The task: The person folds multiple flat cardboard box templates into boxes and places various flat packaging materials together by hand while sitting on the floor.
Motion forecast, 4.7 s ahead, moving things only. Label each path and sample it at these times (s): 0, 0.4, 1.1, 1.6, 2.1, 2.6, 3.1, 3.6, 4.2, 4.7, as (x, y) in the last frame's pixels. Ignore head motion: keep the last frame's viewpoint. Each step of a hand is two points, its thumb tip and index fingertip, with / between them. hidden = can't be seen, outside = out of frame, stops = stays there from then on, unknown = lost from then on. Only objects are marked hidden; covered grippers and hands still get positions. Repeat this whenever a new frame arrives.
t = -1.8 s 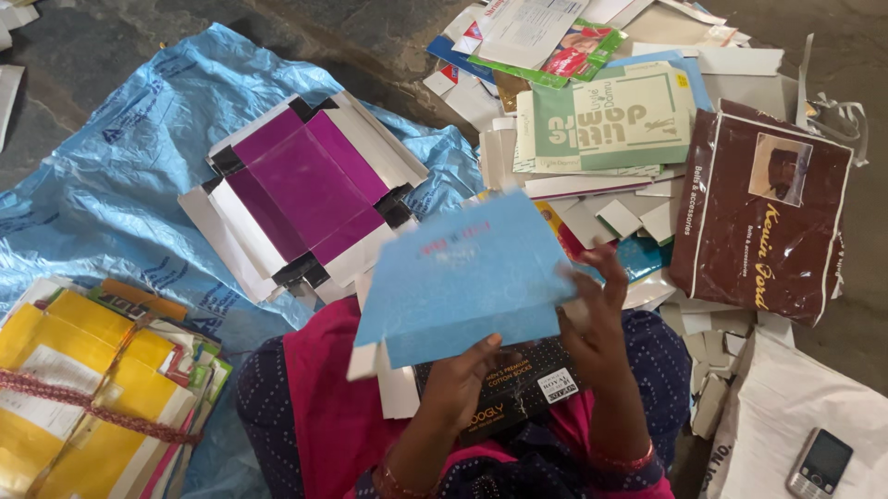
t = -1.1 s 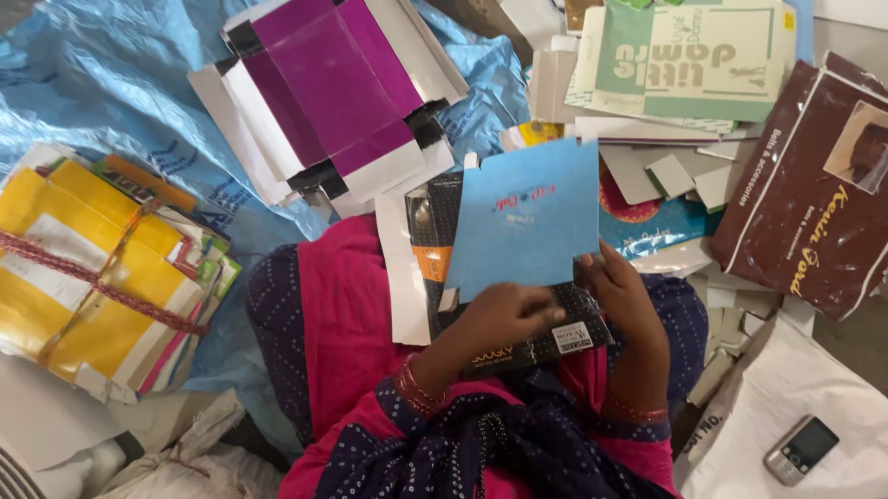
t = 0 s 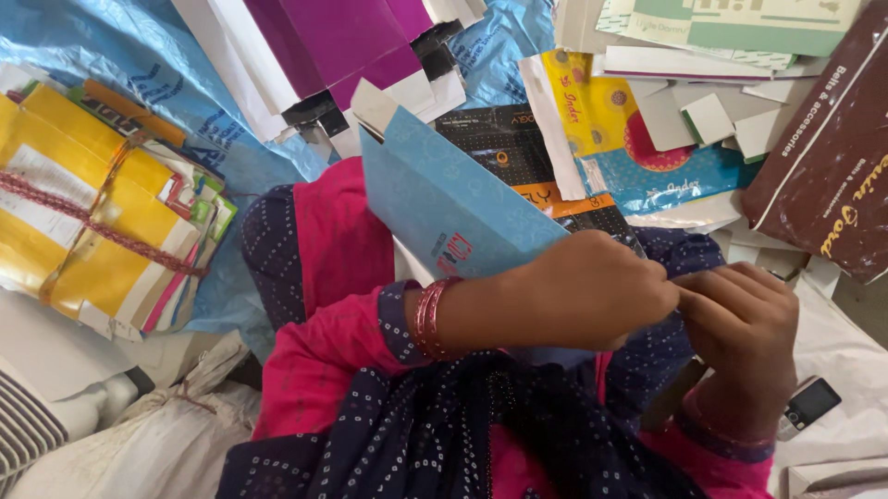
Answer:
light blue Kid Cub cardboard box: (472, 229) (480, 218) (478, 147) (475, 190) (452, 188) (469, 154) (549, 130) (574, 135) (545, 119) (496, 135)
left hand: (635, 314)/(638, 307) (639, 264)/(643, 255) (685, 94)/(654, 70) (589, 205)/(601, 114) (547, 246)/(569, 201) (553, 227)/(578, 185) (545, 215)/(550, 169) (569, 235)/(587, 236) (596, 247)/(597, 233) (583, 229)/(582, 218)
right hand: (671, 304)/(672, 291) (677, 259)/(677, 243) (752, 269)/(760, 234) (600, 230)/(602, 219) (564, 249)/(570, 239) (576, 226)/(577, 226) (575, 234)/(581, 228) (618, 223)/(616, 224) (606, 253)/(616, 249) (618, 250)/(618, 255)

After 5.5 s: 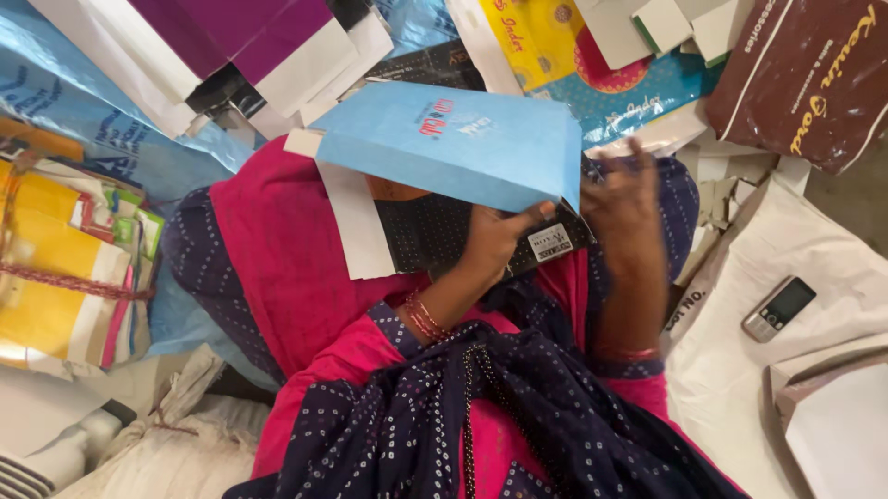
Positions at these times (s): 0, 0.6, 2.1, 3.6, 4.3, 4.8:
light blue Kid Cub cardboard box: (451, 139) (599, 127) (567, 151) (575, 151) (566, 143) (564, 148)
left hand: (548, 208)/(542, 190) (388, 138)/(403, 128) (492, 210)/(491, 228) (388, 140)/(403, 155) (471, 171)/(464, 195) (478, 173)/(453, 173)
right hand: (627, 182)/(636, 155) (677, 191)/(728, 156) (506, 218)/(505, 205) (489, 189)/(477, 138) (482, 198)/(476, 188) (821, 224)/(838, 213)

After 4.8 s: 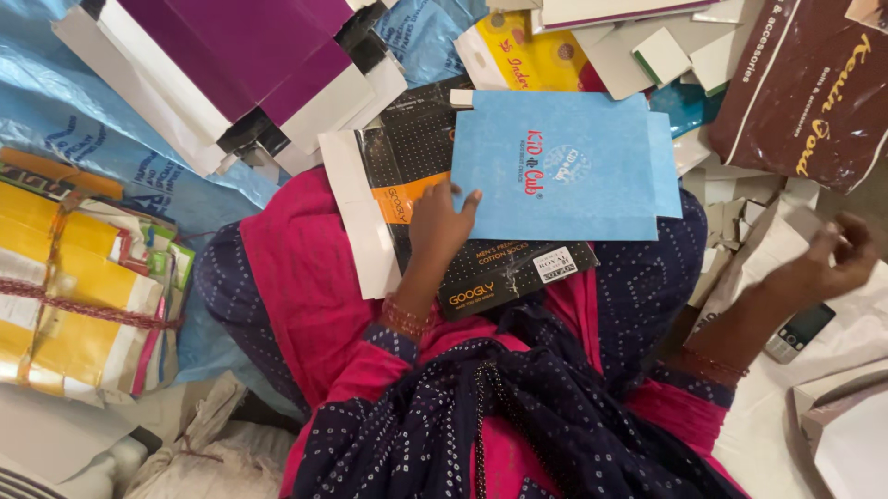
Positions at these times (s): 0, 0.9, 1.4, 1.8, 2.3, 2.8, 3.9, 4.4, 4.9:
light blue Kid Cub cardboard box: (562, 166) (598, 160) (565, 210) (574, 220) (578, 227) (565, 226) (549, 239) (532, 253) (528, 246)
left hand: (479, 195)/(456, 196) (458, 232)/(459, 210) (442, 200)/(404, 156) (442, 206)/(435, 201) (429, 193)/(422, 204) (422, 200)/(416, 204) (424, 213)/(413, 213) (448, 243)/(463, 220) (437, 226)/(446, 214)
right hand: (828, 228)/(845, 217) (534, 134)/(548, 81) (460, 177)/(456, 150) (449, 208)/(458, 202) (440, 205)/(448, 205) (445, 213)/(449, 200) (419, 243)/(423, 196) (692, 167)/(702, 151) (694, 215)/(680, 205)

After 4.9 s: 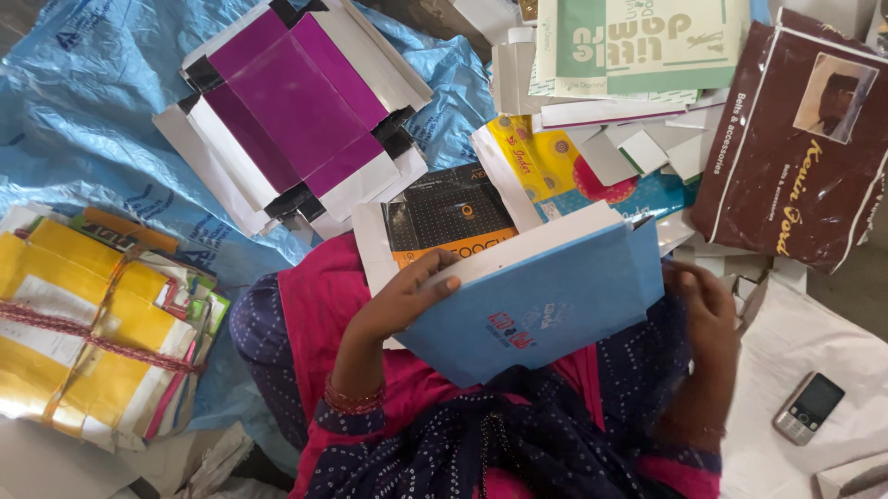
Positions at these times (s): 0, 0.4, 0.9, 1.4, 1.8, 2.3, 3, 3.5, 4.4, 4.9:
light blue Kid Cub cardboard box: (534, 302) (510, 287) (540, 278) (581, 274) (577, 268) (570, 258) (539, 305) (540, 313) (554, 300) (553, 293)
left hand: (453, 276)/(461, 269) (408, 276)/(387, 258) (434, 268)/(408, 248) (407, 339)/(436, 307) (451, 339)/(459, 296) (464, 277)/(460, 255) (446, 266)/(450, 251) (461, 279)/(458, 236) (468, 300)/(467, 243) (461, 308)/(459, 268)
right hand: (687, 281)/(675, 273) (674, 320)/(631, 285) (710, 292)/(678, 280) (721, 267)/(720, 242) (750, 268)/(711, 252) (747, 257)/(698, 241) (683, 263)/(655, 245) (627, 276)/(632, 237) (595, 224)/(599, 192) (586, 205)/(587, 178)

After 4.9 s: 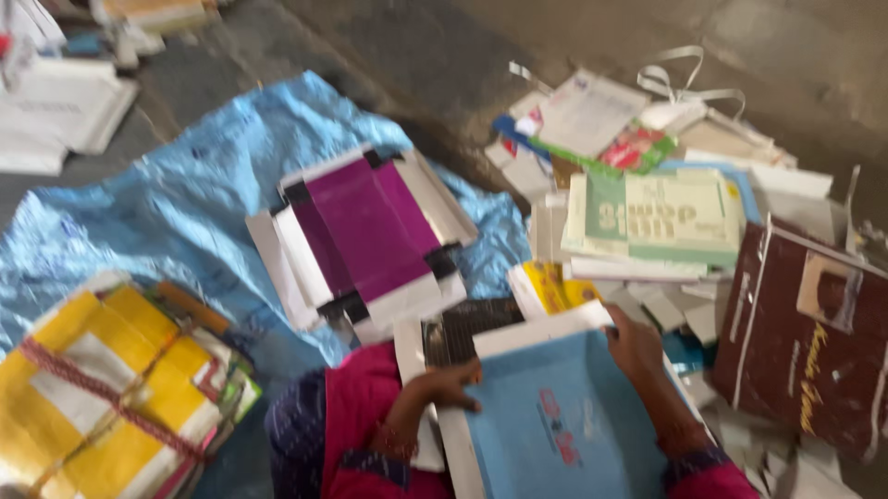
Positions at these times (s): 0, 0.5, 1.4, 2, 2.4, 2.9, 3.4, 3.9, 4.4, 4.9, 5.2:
light blue Kid Cub cardboard box: (572, 412) (579, 429) (574, 422) (571, 395) (570, 367) (567, 340) (412, 189) (362, 224) (352, 213) stops
black Googly flattened box: (451, 340) (451, 340) (451, 340) (451, 340) (451, 340) (451, 340) (451, 340) (451, 340) (451, 340) (451, 340) (442, 298)
left hand: (479, 411)/(482, 372) (482, 408)/(488, 344) (477, 403)/(477, 378) (474, 379)/(485, 328) (480, 367)/(477, 313) (468, 354)/(455, 299) (374, 294)/(321, 262) (360, 290)/(297, 302) (380, 292)/(340, 275) stops
right hand: (606, 331)/(607, 306) (602, 347)/(614, 313) (502, 407)/(495, 368) (629, 409)/(633, 382) (674, 444)/(650, 418) (638, 405)/(665, 379) (510, 200)/(533, 164) (431, 215)/(426, 192) (393, 220)/(387, 198) (405, 239)/(407, 226) (494, 325)/(490, 312)

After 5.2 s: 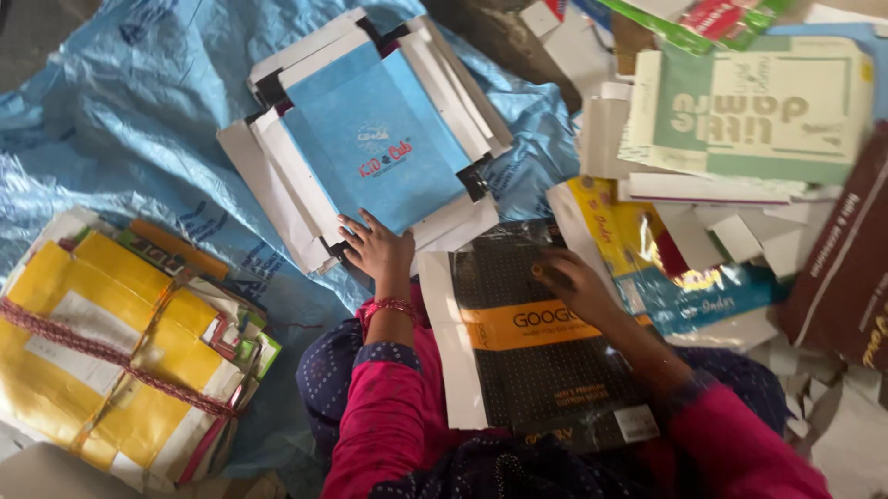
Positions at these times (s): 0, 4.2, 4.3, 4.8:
light blue Kid Cub cardboard box: (372, 139) (430, 174) stops
black Googly flattened box: (534, 333) (567, 357) stops
bunch of white and grey flattened cartons: (724, 219) (859, 236) (864, 242) outside
left hand: (411, 231)/(357, 208) (451, 477)/(442, 476) (452, 462)/(443, 463) (567, 355)/(561, 339)
right hand: (544, 281)/(539, 266) outside outside outside

